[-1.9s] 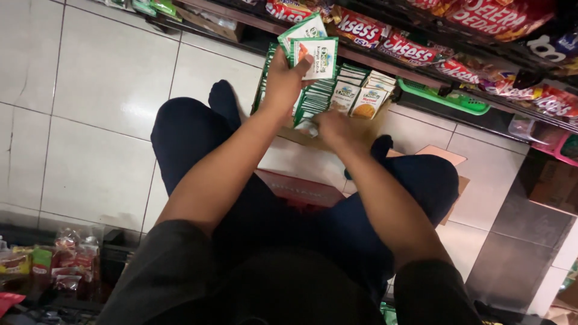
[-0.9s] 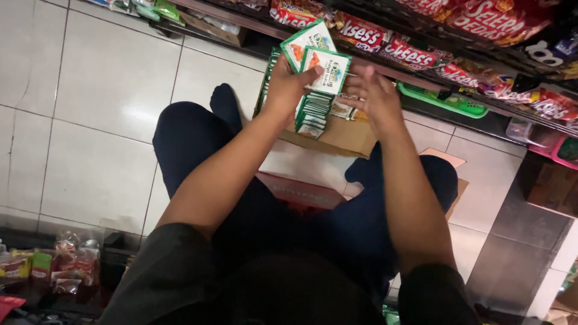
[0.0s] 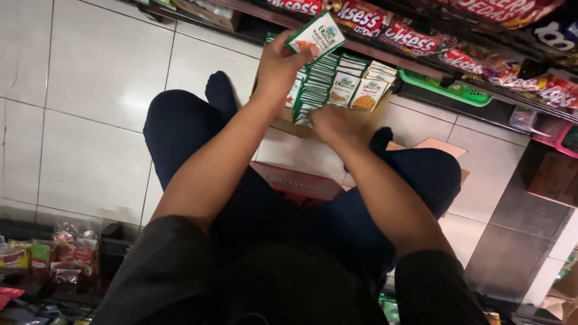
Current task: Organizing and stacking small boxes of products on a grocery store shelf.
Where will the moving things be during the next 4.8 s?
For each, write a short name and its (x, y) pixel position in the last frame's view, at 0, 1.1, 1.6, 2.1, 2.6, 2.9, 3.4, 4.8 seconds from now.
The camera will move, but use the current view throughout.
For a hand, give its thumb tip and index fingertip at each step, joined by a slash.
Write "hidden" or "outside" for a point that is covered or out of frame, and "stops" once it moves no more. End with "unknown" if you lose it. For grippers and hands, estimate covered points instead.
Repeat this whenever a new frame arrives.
bunch of green-edged white spice sachets with orange picture: (316, 39) (327, 91) (304, 113) (306, 113) (303, 114) (308, 113) stops
left hand: (316, 51)/(311, 34) (320, 101)/(316, 81) (308, 107)/(308, 80) (313, 107)/(309, 80) (305, 109)/(301, 88) (295, 118)/(292, 113) (293, 109)/(292, 104) (297, 110)/(294, 98)
right hand: (316, 120)/(309, 119) (333, 95)/(334, 85) (312, 119)/(313, 116) (311, 126)/(310, 124) (309, 114)/(313, 113) (303, 125)/(320, 108) (305, 119)/(315, 101) (312, 118)/(319, 106)

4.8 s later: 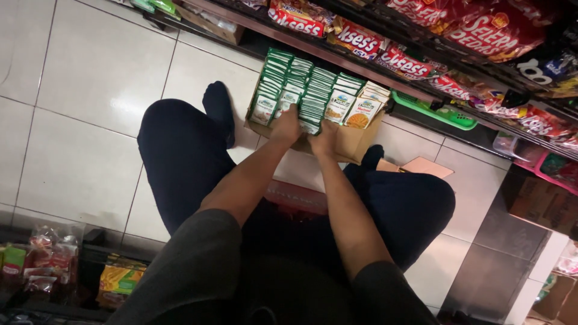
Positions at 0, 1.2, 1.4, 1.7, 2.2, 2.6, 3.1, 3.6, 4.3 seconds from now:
bunch of green-edged white spice sachets with orange picture: (308, 126) (314, 130) (307, 141) stops
left hand: (296, 124)/(293, 112) (298, 125)/(295, 122) (296, 124)/(293, 120) (356, 169)/(346, 155) (378, 156)/(376, 155) (439, 197)/(433, 195) (437, 220)/(429, 208) (439, 222)/(434, 208) (441, 224)/(432, 209)
right hand: (310, 132)/(316, 122) (315, 134)/(325, 120) (334, 132)/(340, 121) (395, 151)/(404, 122) (404, 249)/(399, 248) (370, 220)/(368, 221) (383, 207)/(400, 220) (374, 200)/(393, 212) (395, 220)/(392, 221)

